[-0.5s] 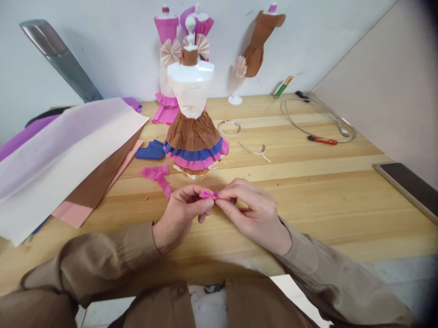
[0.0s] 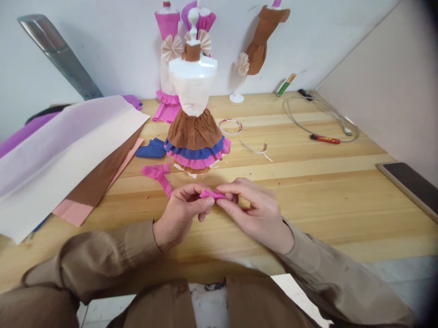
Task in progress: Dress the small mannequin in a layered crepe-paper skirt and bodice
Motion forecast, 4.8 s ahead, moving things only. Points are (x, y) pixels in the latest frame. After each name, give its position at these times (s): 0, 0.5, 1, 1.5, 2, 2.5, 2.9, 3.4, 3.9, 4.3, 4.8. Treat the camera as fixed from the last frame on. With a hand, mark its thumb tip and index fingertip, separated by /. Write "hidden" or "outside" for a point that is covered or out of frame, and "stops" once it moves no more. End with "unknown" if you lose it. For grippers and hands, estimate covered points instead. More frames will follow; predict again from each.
pink crepe-paper strip: (211, 194) (213, 193) (212, 193) (211, 190) (210, 188) (207, 194) (204, 190) (206, 191) (211, 199) (214, 205) (215, 205)
left hand: (219, 199)/(211, 199) (218, 193)/(207, 201) (215, 189)/(204, 199) (213, 188)/(204, 195) (217, 198)/(213, 202) (208, 187)/(215, 202) (218, 194)/(215, 200) (215, 197)/(214, 201) (216, 197)/(221, 204) (220, 202)/(225, 210) (221, 208)/(219, 218)
right hand: (218, 196)/(215, 195) (224, 189)/(216, 199) (225, 191)/(222, 210) (218, 193)/(226, 206) (216, 194)/(220, 203) (209, 201)/(218, 204) (212, 201)/(213, 199) (211, 206)/(211, 206) (221, 187)/(218, 197) (216, 193)/(216, 201) (216, 198)/(220, 202)

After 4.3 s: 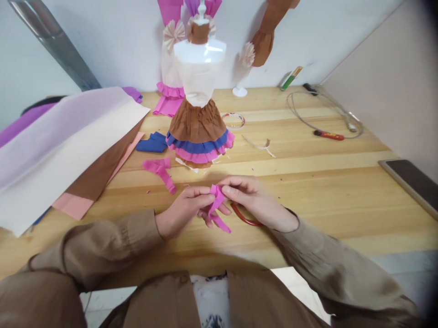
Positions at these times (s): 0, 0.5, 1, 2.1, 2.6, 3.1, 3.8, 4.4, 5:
left hand: (223, 197)/(227, 205) (223, 202)/(222, 213) (215, 197)/(207, 212) (215, 203)/(212, 216) (211, 204)/(210, 215) (224, 190)/(215, 207) (218, 185)/(208, 200) (219, 187)/(219, 183) (221, 194)/(212, 206)
right hand: (220, 188)/(219, 196) (219, 192)/(223, 196) (224, 191)/(218, 182) (219, 195)/(220, 197) (214, 199)/(218, 200) (223, 183)/(227, 192) (227, 179)/(230, 189) stops

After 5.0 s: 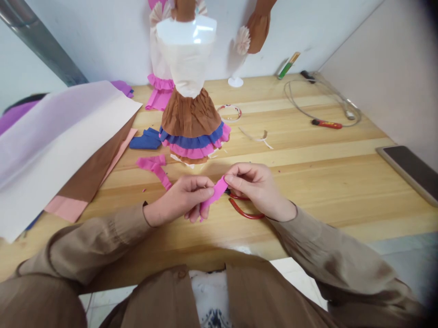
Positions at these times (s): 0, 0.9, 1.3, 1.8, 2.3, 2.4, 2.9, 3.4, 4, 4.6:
pink crepe-paper strip: (217, 191) (217, 183) (216, 183) (217, 183) (220, 180) (219, 181) (214, 192) (217, 182) (232, 167) (256, 146)
scissors with red and yellow handles: (233, 197) (233, 197) (233, 197) (233, 197) (233, 197) (233, 197) (233, 197) (232, 192) (250, 195) (290, 221)
left hand: (217, 190)/(209, 202) (217, 189)/(209, 198) (217, 189)/(208, 198) (218, 191)/(208, 199) (214, 193)/(211, 194) (210, 192)/(212, 183) (221, 193)/(216, 199) (223, 181)/(215, 190) (238, 165)/(232, 177) (260, 141)/(252, 148)
right hand: (222, 177)/(227, 186) (221, 176)/(226, 183) (223, 174)/(225, 183) (220, 175)/(224, 182) (226, 171)/(231, 179) (226, 174)/(231, 182) (219, 184)/(225, 194) (236, 197)/(223, 187) (260, 206)/(256, 189) (346, 241)/(270, 214)

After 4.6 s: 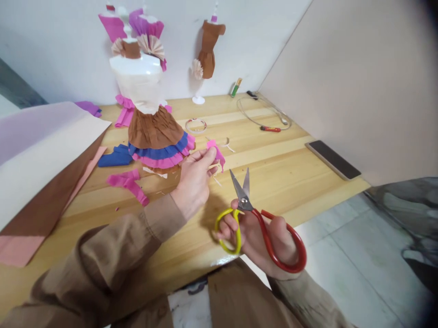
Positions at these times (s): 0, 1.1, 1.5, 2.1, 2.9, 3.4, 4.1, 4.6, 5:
pink crepe-paper strip: (216, 152) (238, 173) (238, 171) (221, 159) (222, 171) (218, 172) (219, 178) (224, 179) (223, 181)
scissors with red and yellow handles: (248, 210) (252, 209) (252, 206) (251, 196) (258, 176) (251, 176) stops
left hand: (217, 147)/(213, 154) (251, 176)/(237, 179) (249, 172)/(238, 180) (227, 156)/(226, 165) (229, 168)/(229, 177) (226, 170)/(222, 178) (231, 179)/(226, 185) (233, 176)/(228, 184) (233, 181)/(227, 184)
right hand: (283, 215)/(233, 207) (262, 188)/(242, 213) (260, 190)/(248, 212) (270, 189)/(235, 193) (231, 184)/(240, 169) (222, 184)/(234, 170) (222, 189)/(231, 174) stops

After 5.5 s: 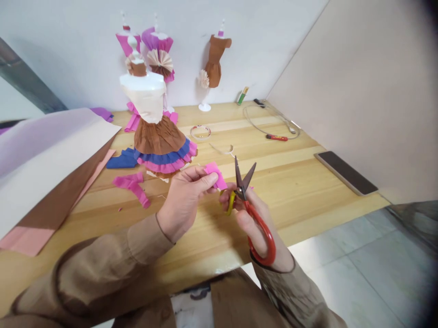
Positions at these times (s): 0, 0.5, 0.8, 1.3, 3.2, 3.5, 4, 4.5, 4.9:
pink crepe-paper strip: (216, 176) (211, 168) stops
scissors with red and yellow handles: (243, 197) (227, 198) (224, 199) (228, 199) hidden (225, 198) stops
left hand: (222, 175)/(215, 178) (219, 168)/(209, 171) (217, 167)/(205, 169) (219, 170)/(212, 175) (217, 169)/(211, 172) (219, 170)/(212, 174) (217, 169)/(209, 174) stops
right hand: (235, 212)/(224, 186) (232, 216)/(209, 187) (228, 219)/(207, 190) (228, 214)/(210, 190) unknown

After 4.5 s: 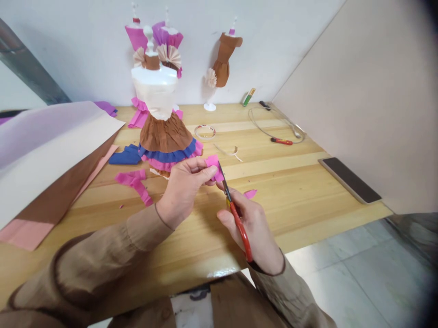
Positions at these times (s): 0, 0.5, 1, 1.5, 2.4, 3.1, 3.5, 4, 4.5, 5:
pink crepe-paper strip: (214, 169) (216, 170) (220, 174) (222, 177) (221, 175) (217, 168) (225, 182) (232, 194) (241, 187) (238, 183)
scissors with red and yellow handles: (230, 200) (233, 202) (232, 200) (234, 200) (238, 197) (225, 199) (224, 206) stops
left hand: (226, 170)/(215, 172) (223, 170)/(214, 174) (227, 175)/(221, 177) (229, 179)/(222, 180) (228, 176)/(222, 178) (222, 169)/(214, 172) (231, 182)/(227, 185) (235, 198)/(234, 176) (232, 188)/(231, 175) (230, 194)/(243, 193)
right hand: (212, 209)/(213, 184) (219, 207)/(213, 188) (223, 209)/(211, 192) (224, 207)/(212, 195) (224, 200)/(220, 194) (224, 210)/(227, 187) (234, 200)/(230, 189) (235, 191)/(230, 188) (241, 184)/(243, 192) (236, 188)/(232, 187)

